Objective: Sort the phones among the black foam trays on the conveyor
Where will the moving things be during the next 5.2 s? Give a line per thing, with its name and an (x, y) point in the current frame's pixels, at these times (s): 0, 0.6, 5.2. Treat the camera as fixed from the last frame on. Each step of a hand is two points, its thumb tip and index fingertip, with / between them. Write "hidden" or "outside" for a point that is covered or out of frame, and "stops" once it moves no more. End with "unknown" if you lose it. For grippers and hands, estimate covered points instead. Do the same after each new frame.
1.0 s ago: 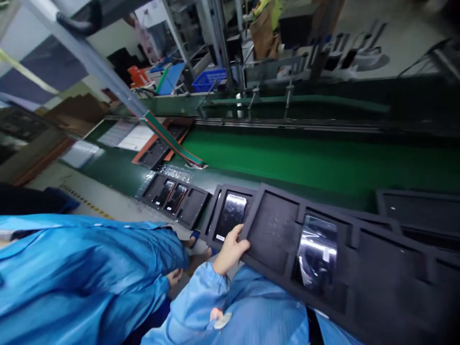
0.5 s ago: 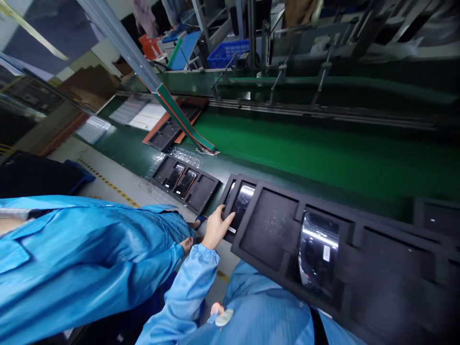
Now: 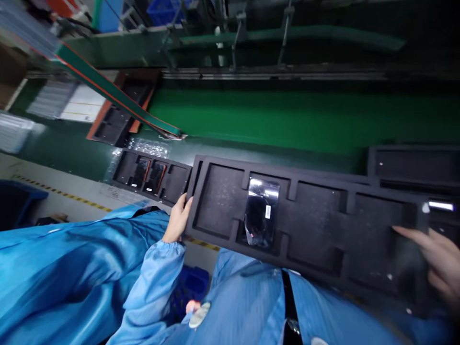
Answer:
black foam tray with four notched slots: (295, 220) (302, 208) outside
black foam tray with four long slots: (424, 192) (424, 192) outside
black phone with white label: (261, 213) (276, 199) outside
glossy black phone: (440, 211) (440, 211) outside
left hand: (192, 197)/(191, 192) (186, 200)/(185, 194) (426, 262)/outside
right hand: (394, 225)/(394, 226) (388, 220)/(390, 219) outside

